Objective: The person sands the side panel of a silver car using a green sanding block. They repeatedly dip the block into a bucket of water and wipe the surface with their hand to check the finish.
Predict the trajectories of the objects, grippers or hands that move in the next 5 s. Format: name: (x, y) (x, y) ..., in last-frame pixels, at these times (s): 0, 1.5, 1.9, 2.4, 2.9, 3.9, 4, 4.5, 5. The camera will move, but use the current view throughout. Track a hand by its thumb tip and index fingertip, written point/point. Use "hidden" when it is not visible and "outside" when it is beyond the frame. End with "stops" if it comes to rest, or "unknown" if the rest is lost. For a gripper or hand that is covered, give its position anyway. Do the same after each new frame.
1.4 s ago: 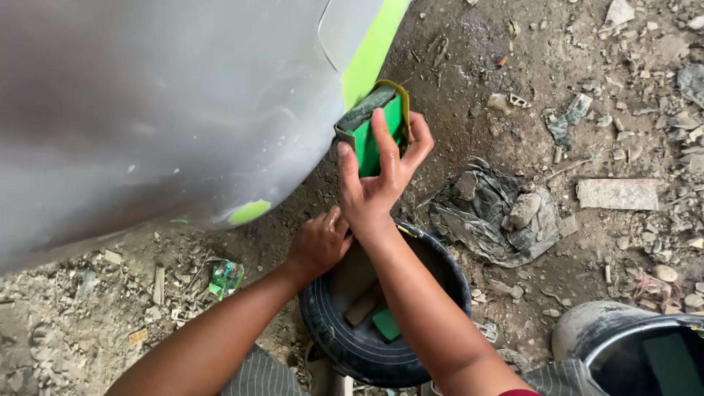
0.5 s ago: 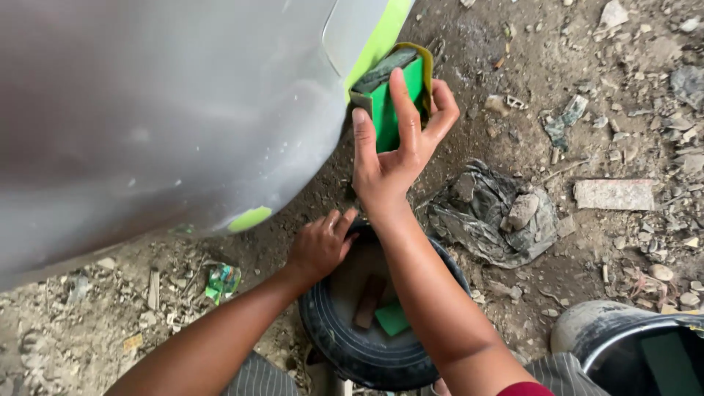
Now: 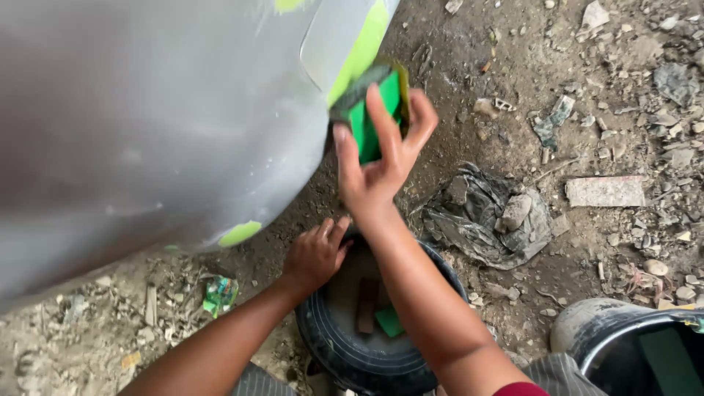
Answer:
green sanding block wrapped in sandpaper: (371, 113) (400, 105) (352, 145) (363, 136) (359, 141) (362, 136) (362, 134) (367, 125) (365, 133)
left hand: (344, 248)/(344, 219) (342, 243)/(342, 213) (336, 243)/(330, 235) stops
right hand: (337, 127)/(366, 89) (402, 100)/(432, 68) (339, 149)/(368, 118) (340, 145)/(370, 115) (335, 148)/(368, 119) (332, 139)/(369, 109) (333, 140)/(365, 111) (343, 135)/(372, 107) (341, 148)/(372, 120)

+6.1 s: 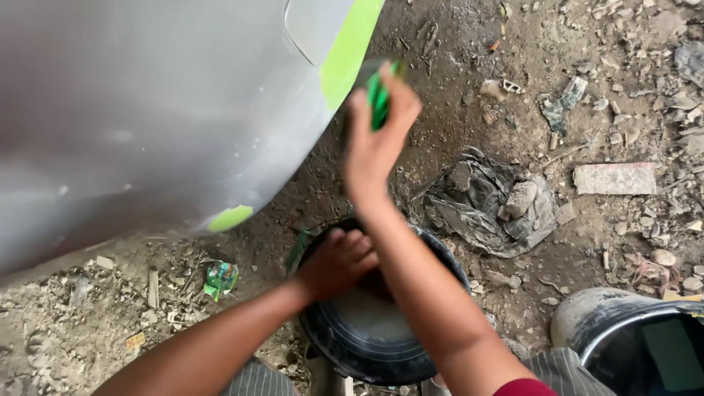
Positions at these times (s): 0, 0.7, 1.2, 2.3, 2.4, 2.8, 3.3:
green sanding block wrapped in sandpaper: (373, 99) (487, 73) (434, 83) (386, 100) (365, 99) (345, 84) (349, 72)
left hand: (368, 268)/(380, 250) (289, 149)/(306, 116) (285, 172)/(312, 114) (328, 113)/(334, 37) (322, 117)/(328, 70) (203, 230)/(208, 212) (131, 266)/(159, 253)
right hand: (356, 92)/(383, 67) (529, 58)/(533, 37) (473, 65)/(470, 45) (414, 80)/(415, 60) (393, 80)/(387, 53) (337, 88)/(360, 52) (338, 83)/(365, 48)

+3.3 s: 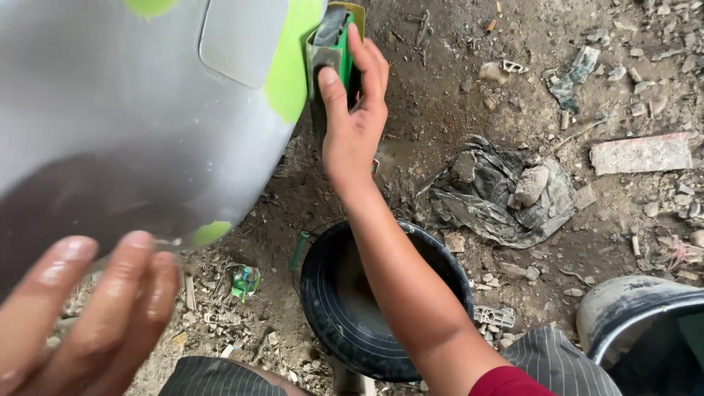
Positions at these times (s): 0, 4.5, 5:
green sanding block wrapped in sandpaper: (333, 63) (331, 93) (316, 93)
left hand: (140, 272)/(162, 259) (84, 312)/(91, 306) (72, 299)/(87, 307)
right hand: (324, 76)/(347, 34) (337, 108)/(345, 50) (313, 110)/(334, 54)

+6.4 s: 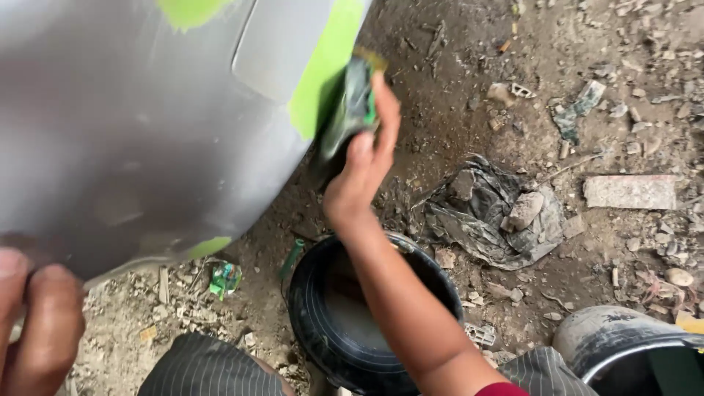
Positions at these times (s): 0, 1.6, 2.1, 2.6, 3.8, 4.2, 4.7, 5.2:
green sanding block wrapped in sandpaper: (348, 116) (355, 88) (357, 84) (356, 97) (347, 111) (343, 116) (346, 114) (340, 104)
left hand: (68, 281)/(61, 287) (63, 278)/(62, 279) (79, 294)/(74, 276) (53, 288)/(61, 302) outside/(8, 334) (39, 325)/(26, 351) (29, 357)/(18, 362) (55, 329)/(48, 315)
right hand: (361, 128)/(369, 72) (336, 125)/(366, 72) (338, 121)/(369, 69) (356, 118)/(376, 67) (351, 126)/(362, 74) (339, 147)/(354, 92) (345, 139)/(359, 86) (339, 120)/(357, 67)

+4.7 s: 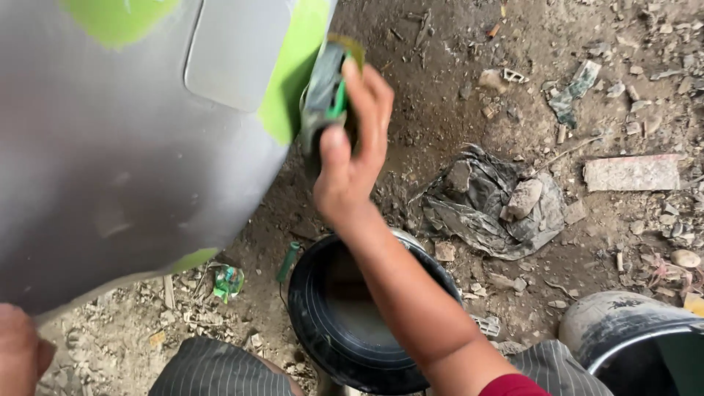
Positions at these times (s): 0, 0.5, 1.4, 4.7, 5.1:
green sanding block wrapped in sandpaper: (329, 99) (321, 89) (324, 105) (313, 101) (452, 59)
left hand: (39, 353)/(28, 358) (50, 328)/(43, 314) (21, 253)/(55, 260) (309, 337)/(306, 320) (342, 242)/(350, 245)
right hand: (329, 126)/(341, 68) (321, 106)/(336, 47) (333, 106)/(347, 55) (307, 95)/(333, 46) (524, 26)/outside

